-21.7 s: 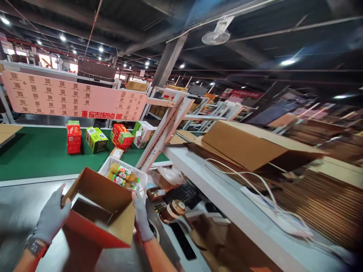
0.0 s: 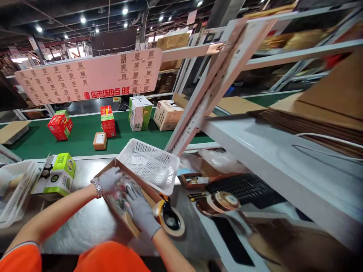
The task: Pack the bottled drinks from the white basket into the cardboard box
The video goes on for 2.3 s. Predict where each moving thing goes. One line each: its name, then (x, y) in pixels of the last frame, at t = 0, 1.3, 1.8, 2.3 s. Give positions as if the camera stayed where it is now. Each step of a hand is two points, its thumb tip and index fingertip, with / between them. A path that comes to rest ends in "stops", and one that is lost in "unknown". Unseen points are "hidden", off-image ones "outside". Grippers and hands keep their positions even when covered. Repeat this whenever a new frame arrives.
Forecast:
brown cardboard box: (129, 198) (128, 211) (129, 210) (127, 209)
clear plastic cushioning wrap: (122, 193) (119, 198) (115, 196) (115, 196)
left hand: (119, 187)/(120, 175) (108, 234)/(103, 211) (112, 214)/(104, 206) (115, 204)/(98, 181)
right hand: (127, 203)/(122, 192) (106, 221)/(103, 212) unknown

